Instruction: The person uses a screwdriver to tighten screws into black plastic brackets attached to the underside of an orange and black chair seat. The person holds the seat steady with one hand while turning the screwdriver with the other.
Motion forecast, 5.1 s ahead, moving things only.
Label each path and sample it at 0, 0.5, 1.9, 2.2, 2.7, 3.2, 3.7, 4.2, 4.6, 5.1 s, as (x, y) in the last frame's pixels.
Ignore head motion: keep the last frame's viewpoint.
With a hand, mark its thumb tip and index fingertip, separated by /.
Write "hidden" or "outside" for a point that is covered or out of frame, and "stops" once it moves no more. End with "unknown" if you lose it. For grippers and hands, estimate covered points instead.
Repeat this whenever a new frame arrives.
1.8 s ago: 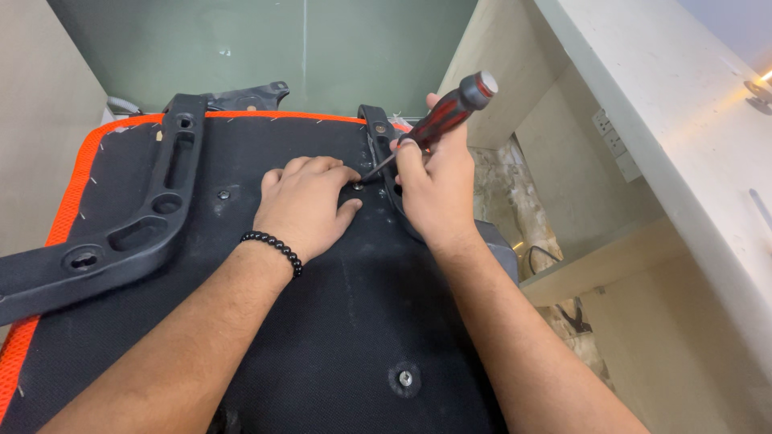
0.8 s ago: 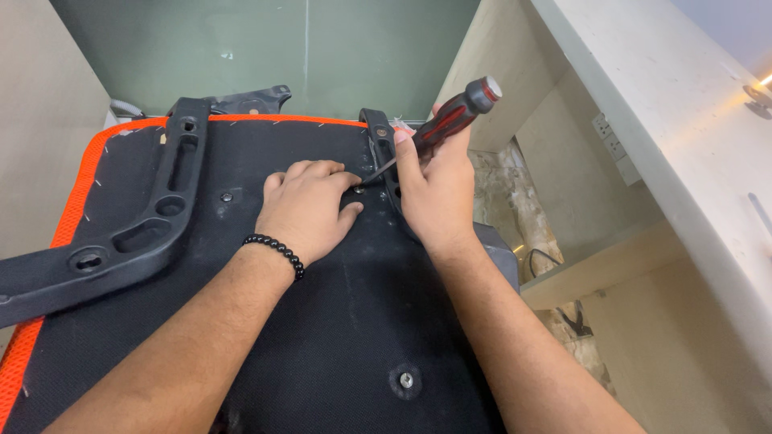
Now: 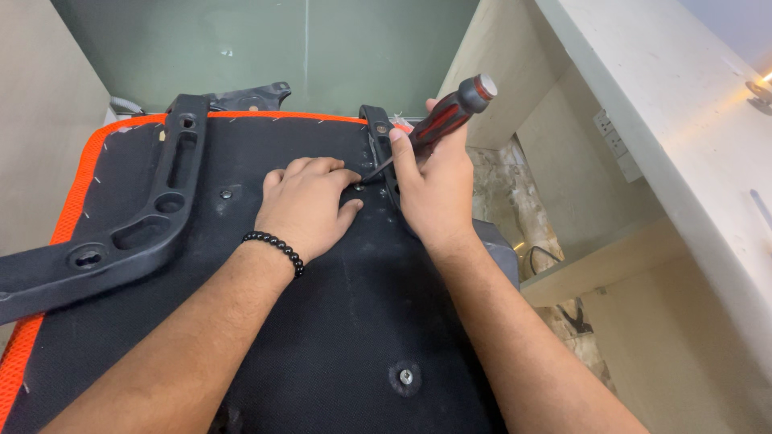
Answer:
right hand: (401, 139)/(436, 105) (402, 142)/(439, 106) (414, 148)/(438, 104) (413, 146)/(436, 108) (411, 150)/(433, 108) (409, 153)/(429, 111) (408, 148)/(428, 109) (408, 151)/(427, 111) (405, 151)/(430, 112) (404, 148)/(424, 117)

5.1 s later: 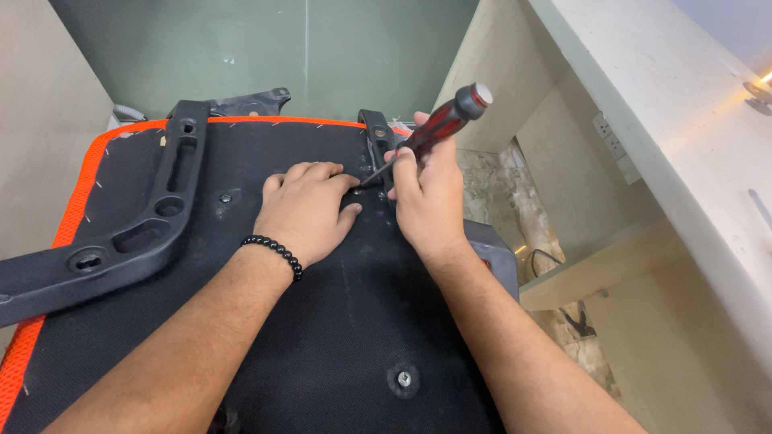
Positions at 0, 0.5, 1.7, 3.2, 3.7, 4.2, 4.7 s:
right hand: (403, 152)/(423, 121) (406, 153)/(421, 127) (416, 149)/(425, 129) (405, 145)/(419, 136) (410, 156)/(417, 136) (402, 143)/(418, 139) (412, 136)/(420, 133)

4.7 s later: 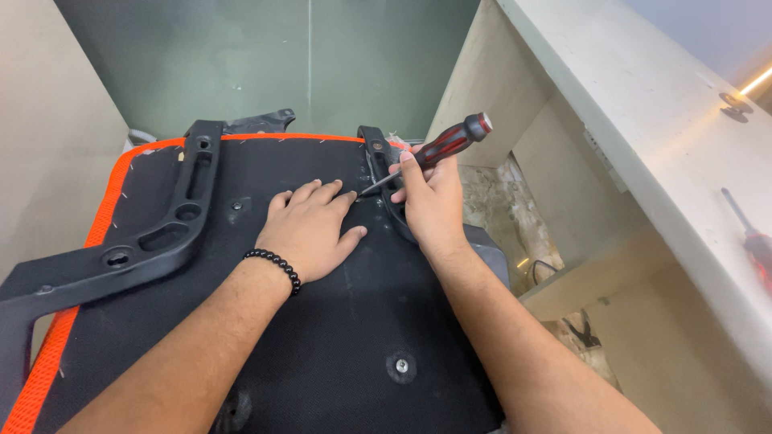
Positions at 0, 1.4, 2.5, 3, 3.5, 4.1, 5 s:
red and black screwdriver: (438, 149) (521, 226) (356, 195) (342, 214) (357, 215) (349, 204) (367, 210)
left hand: (359, 233)/(349, 195) (400, 305)/(404, 284) (332, 298)/(329, 288) (310, 294)/(306, 277) (313, 296)/(310, 280) (316, 297)/(303, 289) (344, 314)/(332, 302)
right hand: (406, 153)/(414, 150) (487, 231)/(497, 221) (324, 223)/(335, 196) (313, 228)/(319, 203) (327, 230)/(335, 203) (323, 235)/(341, 212) (350, 238)/(355, 213)

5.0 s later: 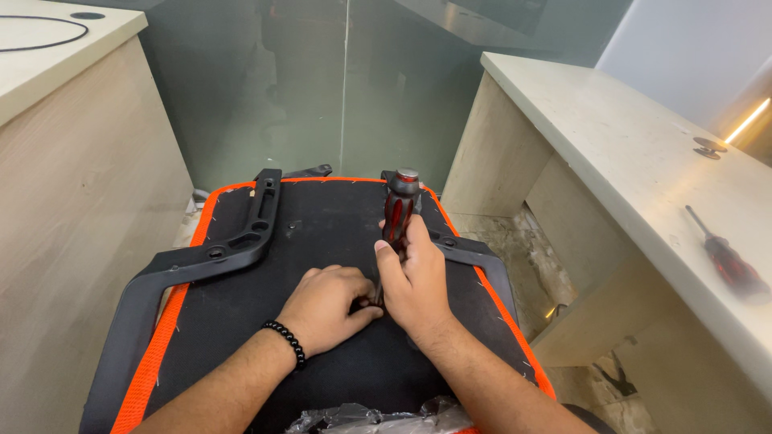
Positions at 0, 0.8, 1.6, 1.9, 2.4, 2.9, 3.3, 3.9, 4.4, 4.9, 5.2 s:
red and black screwdriver: (396, 223) (428, 250) (464, 252) (464, 250) (462, 258) (454, 244) (457, 245) (460, 247) (478, 261) (481, 253) (459, 250)
left hand: (377, 315)/(367, 307) (411, 354)/(401, 341) (425, 338)/(413, 331) (425, 338)/(412, 328) stops
right hand: (384, 244)/(387, 227) (424, 274)/(411, 250) (447, 270)/(446, 240) (435, 259)/(456, 247) (427, 264)/(453, 252) (428, 262)/(447, 250) (437, 265)/(446, 248) (444, 261)/(459, 243) (463, 272)/(463, 234) (466, 257)/(461, 242) (438, 259)/(457, 253)

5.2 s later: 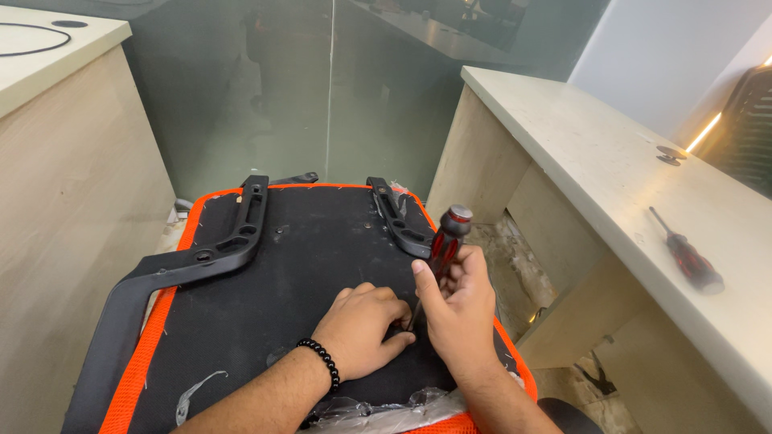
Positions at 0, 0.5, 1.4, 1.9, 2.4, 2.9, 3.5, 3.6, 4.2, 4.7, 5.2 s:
red and black screwdriver: (442, 256) (448, 259) (460, 260) (450, 253) (451, 255) (449, 254) (451, 255) (452, 259) (449, 257) (459, 258) (460, 256)
right hand: (422, 265)/(440, 259) (443, 266)/(435, 244) (436, 261)/(447, 258) (447, 266)/(438, 246) (447, 266)/(440, 248) (443, 265)/(440, 249) (436, 266)/(443, 253) (432, 266)/(447, 254) (437, 266)/(443, 253) (456, 261)/(444, 244) (456, 260)/(445, 247)

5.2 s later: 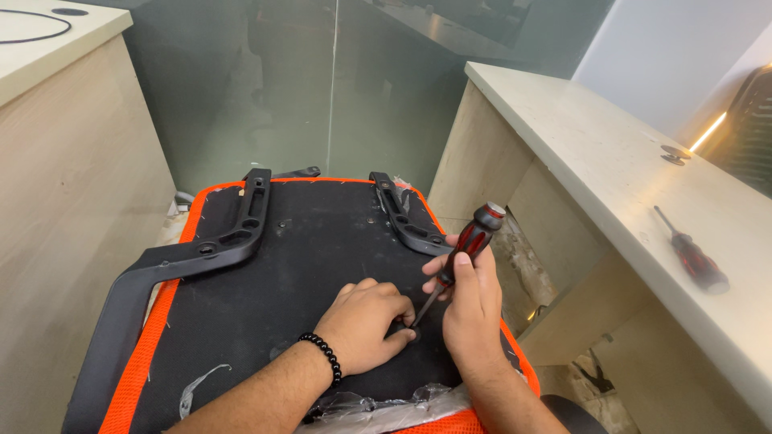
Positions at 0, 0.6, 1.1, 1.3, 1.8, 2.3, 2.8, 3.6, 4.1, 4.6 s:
red and black screwdriver: (464, 252) (460, 249) (450, 248) (448, 248) (464, 258) (452, 248) (448, 248) (462, 256) (443, 252) (442, 248)
right hand: (461, 256)/(449, 242) (456, 258)/(447, 243) (434, 259)/(432, 255) (444, 267)/(433, 249) (435, 267)/(448, 247) (429, 266)/(441, 251) (425, 266)/(445, 250) (429, 266)/(446, 253) (421, 269)/(434, 254) (427, 271)/(437, 249)

